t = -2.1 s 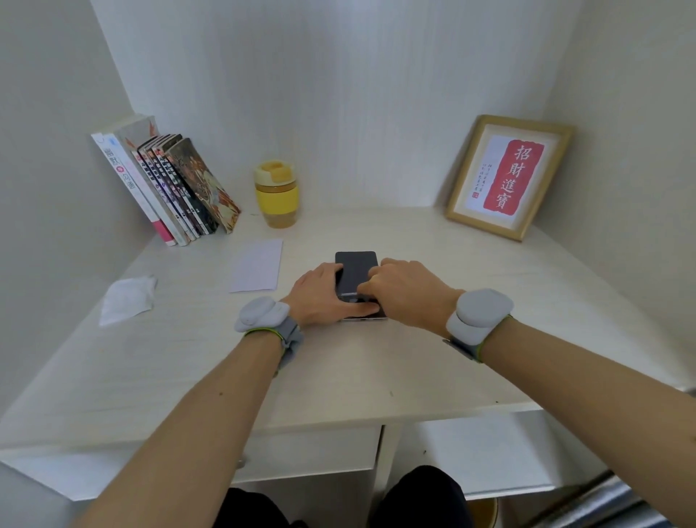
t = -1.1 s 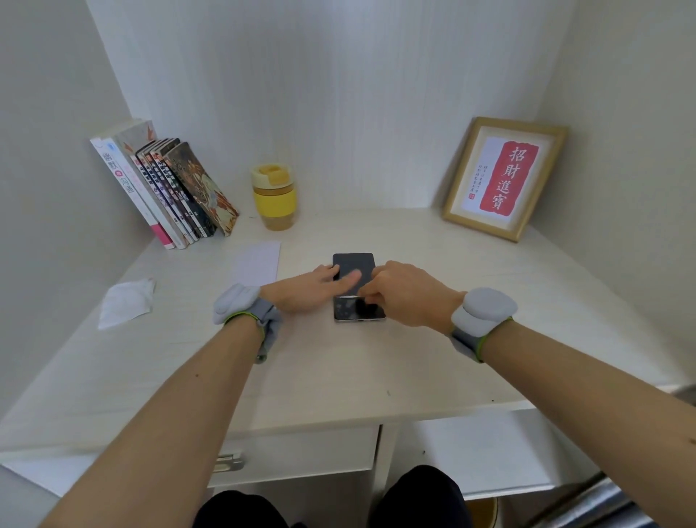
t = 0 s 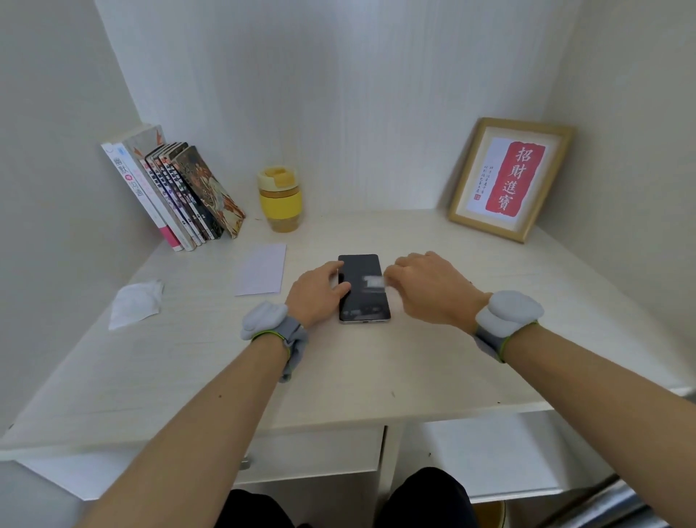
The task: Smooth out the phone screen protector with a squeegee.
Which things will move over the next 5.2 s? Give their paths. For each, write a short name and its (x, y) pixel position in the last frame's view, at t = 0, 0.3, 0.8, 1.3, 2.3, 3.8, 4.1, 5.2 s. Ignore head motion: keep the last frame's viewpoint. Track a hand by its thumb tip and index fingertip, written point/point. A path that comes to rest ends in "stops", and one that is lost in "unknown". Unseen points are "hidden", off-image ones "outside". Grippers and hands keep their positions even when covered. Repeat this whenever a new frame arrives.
clear plastic squeegee card: (405, 286) (438, 290) (418, 307) (417, 307) (385, 307) (410, 295) (396, 313) (402, 290)
left hand: (346, 281)/(339, 264) (341, 279)/(323, 297) (353, 296)/(326, 310) (349, 299)/(332, 317) (319, 281)/(354, 278) (357, 284)/(352, 277) (375, 308)/(353, 277) (359, 323)/(349, 280)
right hand: (401, 280)/(390, 279) (422, 273)/(424, 271) (383, 308)/(396, 313) (384, 306)/(396, 311) (366, 301)/(365, 311) (396, 278)/(393, 285) (391, 294)/(392, 302) (388, 271)/(382, 279)

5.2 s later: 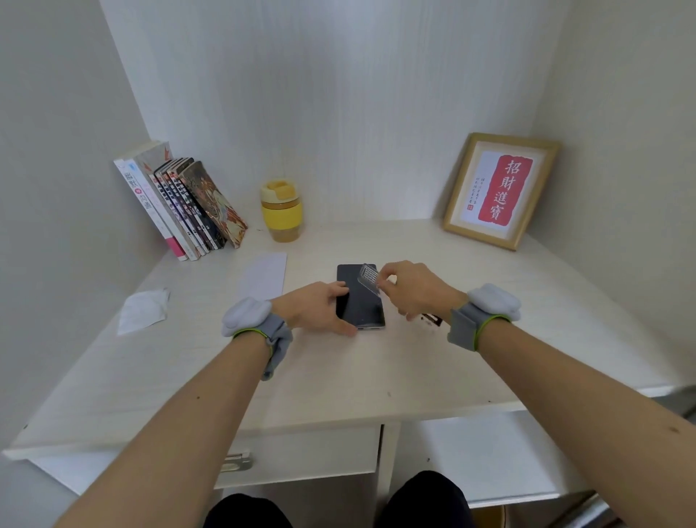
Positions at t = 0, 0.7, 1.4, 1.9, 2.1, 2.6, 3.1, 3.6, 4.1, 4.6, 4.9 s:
clear plastic squeegee card: (398, 296) (388, 308) (381, 312) (381, 314) (379, 313) (386, 313) (384, 308) (383, 304) (385, 298) (388, 299) (391, 300)
left hand: (357, 328)/(347, 287) (365, 321)/(348, 280) (366, 336)/(346, 280) (366, 335)/(348, 281) (364, 336)/(346, 282) (349, 280)/(350, 293) (355, 294)/(347, 290) (353, 297)/(347, 287) (349, 295)/(347, 287) (356, 302)/(346, 287) (356, 302)/(347, 286)
right hand: (384, 277)/(379, 286) (399, 307)/(386, 308) (389, 308)/(372, 314) (382, 311)/(364, 317) (382, 308)/(367, 314) (394, 306)/(370, 313) (391, 304)/(367, 309) (383, 300)/(369, 306) (388, 286)/(372, 294) (396, 284)/(376, 298) (395, 284)/(376, 296)

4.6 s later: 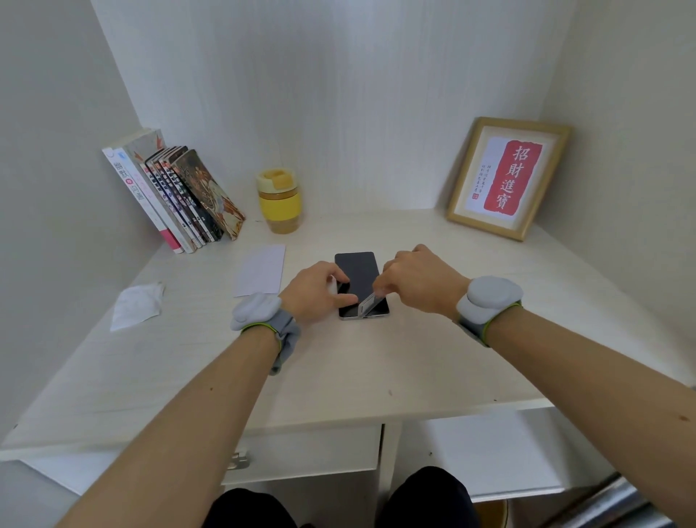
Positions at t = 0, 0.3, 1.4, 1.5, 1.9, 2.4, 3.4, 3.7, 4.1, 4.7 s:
clear plastic squeegee card: (389, 293) (392, 293) (393, 302) (392, 300) (388, 305) (388, 307) (381, 316) (383, 305) (381, 295) (367, 303)
left hand: (356, 296)/(346, 280) (356, 295)/(346, 279) (354, 295)/(345, 279) (352, 295)/(345, 279) (345, 286)/(346, 281) (342, 280)/(347, 282) (340, 281)/(348, 280) (338, 280)/(346, 280) (347, 290)/(347, 276) (346, 293)/(349, 276)
right hand: (397, 277)/(377, 291) (396, 277)/(377, 290) (406, 298)/(401, 301) (404, 299)/(400, 301) (398, 302)/(388, 305) (400, 302)/(385, 307) (388, 308)/(390, 314) (388, 295)/(387, 300) (390, 282)/(387, 298) (371, 288)/(373, 298)

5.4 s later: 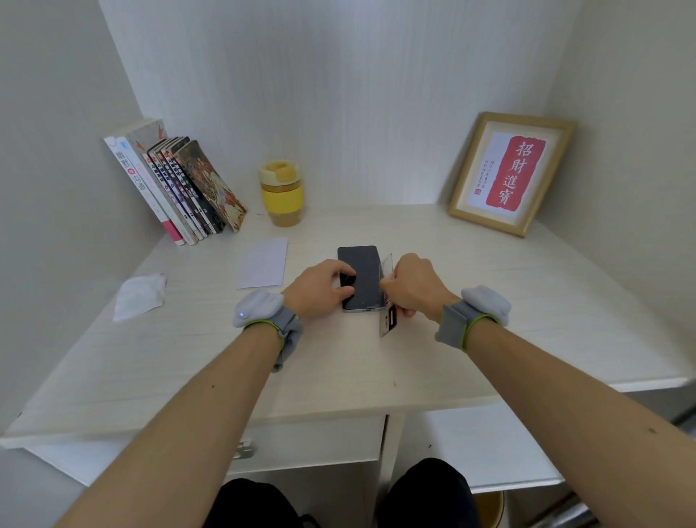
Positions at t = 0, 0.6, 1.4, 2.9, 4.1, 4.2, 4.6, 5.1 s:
clear plastic squeegee card: (387, 296) (401, 284) (396, 299) (399, 293) stops
left hand: (350, 286)/(352, 269) (371, 285)/(354, 271) (382, 296)/(355, 275) (355, 263)/(351, 281) (355, 261)/(349, 281) (356, 262)/(349, 281) (357, 262)/(349, 280) (354, 256)/(355, 278)
right hand: (393, 281)/(396, 292) (404, 268)/(406, 283) (390, 283)/(395, 291) (383, 287)/(384, 294) (380, 289)/(383, 295) (379, 287)/(381, 292) stops

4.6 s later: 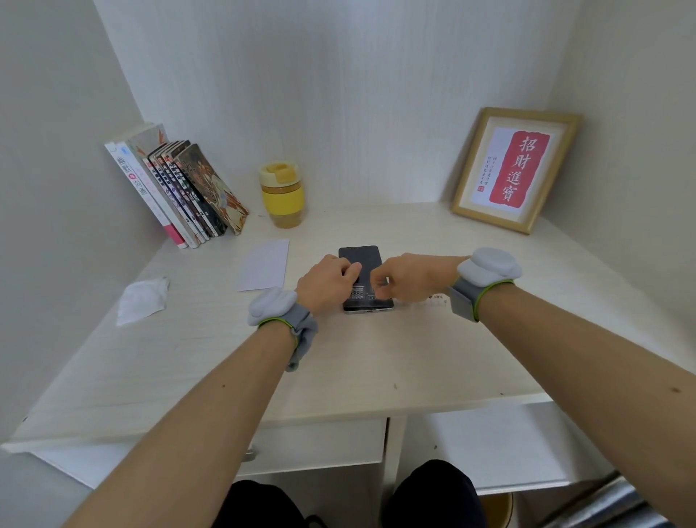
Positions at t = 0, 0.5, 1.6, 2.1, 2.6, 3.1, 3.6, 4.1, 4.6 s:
clear plastic squeegee card: (400, 293) (398, 292) (387, 294) (386, 295) (383, 294) (399, 279) (393, 290) (376, 274) (364, 276)
left hand: (357, 262)/(351, 281) (354, 257)/(356, 278) (354, 256)/(350, 288) (353, 255)/(341, 285) (352, 254)/(341, 284) (349, 263)/(338, 256) (343, 284)/(331, 261) (338, 284)/(329, 268) (330, 281)/(326, 269)
right hand: (377, 290)/(379, 294) (374, 287)/(377, 293) (359, 291)/(363, 297) (357, 288)/(362, 292) (352, 291)/(356, 295) (381, 268)/(389, 275) (372, 281)/(378, 288) (386, 267)/(382, 274) (368, 268)/(367, 273)

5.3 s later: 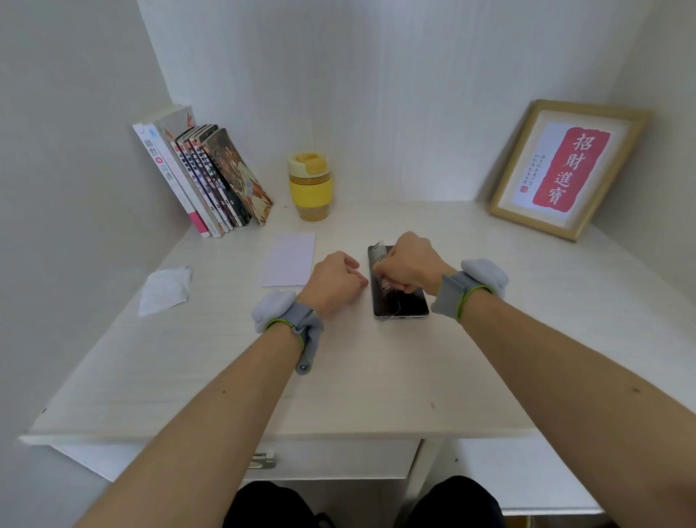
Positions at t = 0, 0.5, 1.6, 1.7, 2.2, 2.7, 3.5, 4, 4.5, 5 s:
clear plastic squeegee card: (385, 281) (392, 282) (424, 277) (426, 281) (415, 272) (405, 275) (403, 271) (418, 271) (424, 272) (423, 268)
left hand: (362, 278)/(356, 267) (366, 278)/(360, 266) (394, 301)/(359, 269) (394, 303)/(356, 268) (394, 304)/(365, 273) (392, 306)/(359, 269) (392, 307)/(360, 269) (392, 307)/(360, 270) (387, 292)/(362, 271) (389, 291)/(363, 270)
right hand: (387, 270)/(389, 280) (393, 273)/(392, 282) (421, 280)/(391, 275) (422, 284)/(392, 283) (422, 274)/(394, 273) (410, 283)/(392, 277) (407, 276)/(393, 270) (425, 282)/(421, 286) (407, 273)/(404, 272) (403, 272)/(401, 268)

